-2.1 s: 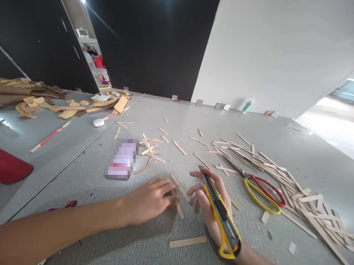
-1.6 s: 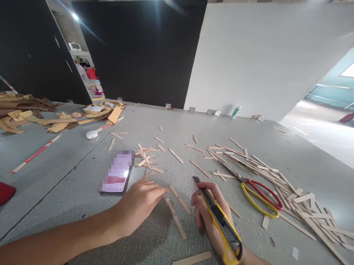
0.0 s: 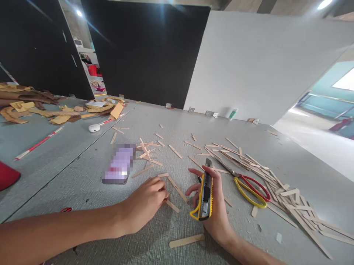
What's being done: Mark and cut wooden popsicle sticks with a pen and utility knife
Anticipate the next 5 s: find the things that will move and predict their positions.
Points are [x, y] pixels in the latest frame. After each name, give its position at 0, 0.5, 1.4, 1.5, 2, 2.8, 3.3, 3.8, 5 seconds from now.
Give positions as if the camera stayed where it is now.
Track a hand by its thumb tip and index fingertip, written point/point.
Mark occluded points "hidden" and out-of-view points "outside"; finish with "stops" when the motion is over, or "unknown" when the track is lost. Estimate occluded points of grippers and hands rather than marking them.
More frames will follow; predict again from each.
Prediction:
yellow and black utility knife: [206, 191] [199, 187] [218, 204] [214, 202] [212, 203] [214, 205] [222, 209] [227, 207] [216, 206]
wooden popsicle stick: [170, 203] [175, 188] [135, 232] [135, 232] [147, 218] [161, 202] [169, 201] [177, 203] [177, 198]
left hand: [165, 198]/[168, 203] [172, 187]/[176, 190] [164, 197]/[176, 205] [159, 194]/[171, 200] [164, 204]/[164, 208] [161, 205]/[173, 192] [165, 221]/[177, 215] [183, 249]/[191, 210] [183, 239]/[189, 202]
right hand: [197, 186]/[204, 168] [191, 186]/[203, 163] [198, 187]/[197, 176] [196, 189]/[198, 176] [194, 187]/[195, 177] [193, 189]/[192, 181] [194, 188]/[194, 190] [194, 189]/[189, 199] [190, 189]/[185, 201]

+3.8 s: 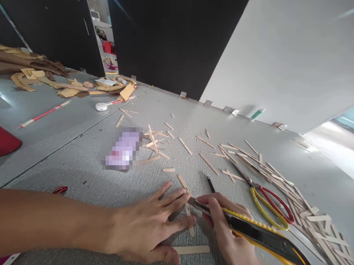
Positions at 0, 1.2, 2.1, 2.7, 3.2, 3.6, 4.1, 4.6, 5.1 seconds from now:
yellow and black utility knife: [252, 231] [236, 226] [227, 188] [229, 195] [233, 196] [231, 194] [229, 194] [230, 200] [234, 204]
wooden popsicle stick: [189, 215] [187, 205] [183, 205] [181, 204] [181, 204] [183, 205] stops
left hand: outside/[199, 219] [186, 252]/[196, 208] [183, 245]/[197, 213] [179, 244]/[186, 209] [181, 243]/[189, 208] [181, 244]/[188, 211] [181, 242]/[188, 210] [179, 238]/[188, 210] [181, 242]/[192, 207]
right hand: [208, 198]/[198, 205] [201, 195]/[193, 208] [195, 167]/[202, 194] [200, 172]/[205, 201] [208, 171]/[206, 200] [202, 171]/[203, 200] [199, 171]/[204, 199] [198, 174]/[203, 202] [201, 178]/[206, 206]

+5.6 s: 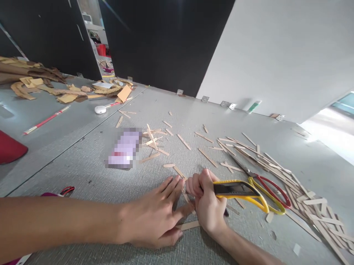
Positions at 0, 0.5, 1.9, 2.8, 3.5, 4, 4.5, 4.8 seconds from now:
yellow and black utility knife: [228, 189] [225, 188] [225, 199] [262, 172] [225, 180] [227, 179] [222, 180] [223, 186]
left hand: [184, 232]/[198, 198] [184, 232]/[196, 198] [181, 226]/[189, 199] [181, 226]/[198, 209] [184, 236]/[199, 204] [183, 236]/[197, 206] [184, 236]/[199, 203] [184, 235]/[195, 204]
right hand: [203, 168]/[205, 193] [199, 167]/[201, 192] [195, 173]/[198, 199] [227, 157]/[241, 178] [207, 161]/[211, 184] [212, 159]/[212, 183] [204, 163]/[210, 186] [199, 166]/[202, 193]

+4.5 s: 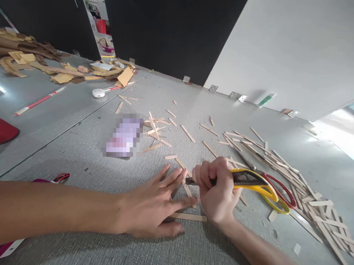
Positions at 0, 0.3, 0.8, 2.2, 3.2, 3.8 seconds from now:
yellow and black utility knife: [233, 178] [234, 185] [230, 175] [233, 191] [229, 155] [218, 168]
wooden popsicle stick: [189, 191] [188, 191] [187, 190] [187, 191] [171, 183] [191, 181]
wooden popsicle stick: [189, 216] [189, 216] [189, 216] [189, 216] [238, 211] hidden
left hand: [184, 230]/[201, 199] [184, 229]/[197, 199] [185, 228]/[189, 197] [181, 218]/[188, 195] [167, 195]/[181, 196] [199, 188]/[200, 173]
right hand: [213, 158]/[218, 184] [208, 162]/[208, 190] [200, 156]/[205, 182] [202, 162]/[206, 190] [219, 159]/[233, 172] [214, 181]/[207, 177]

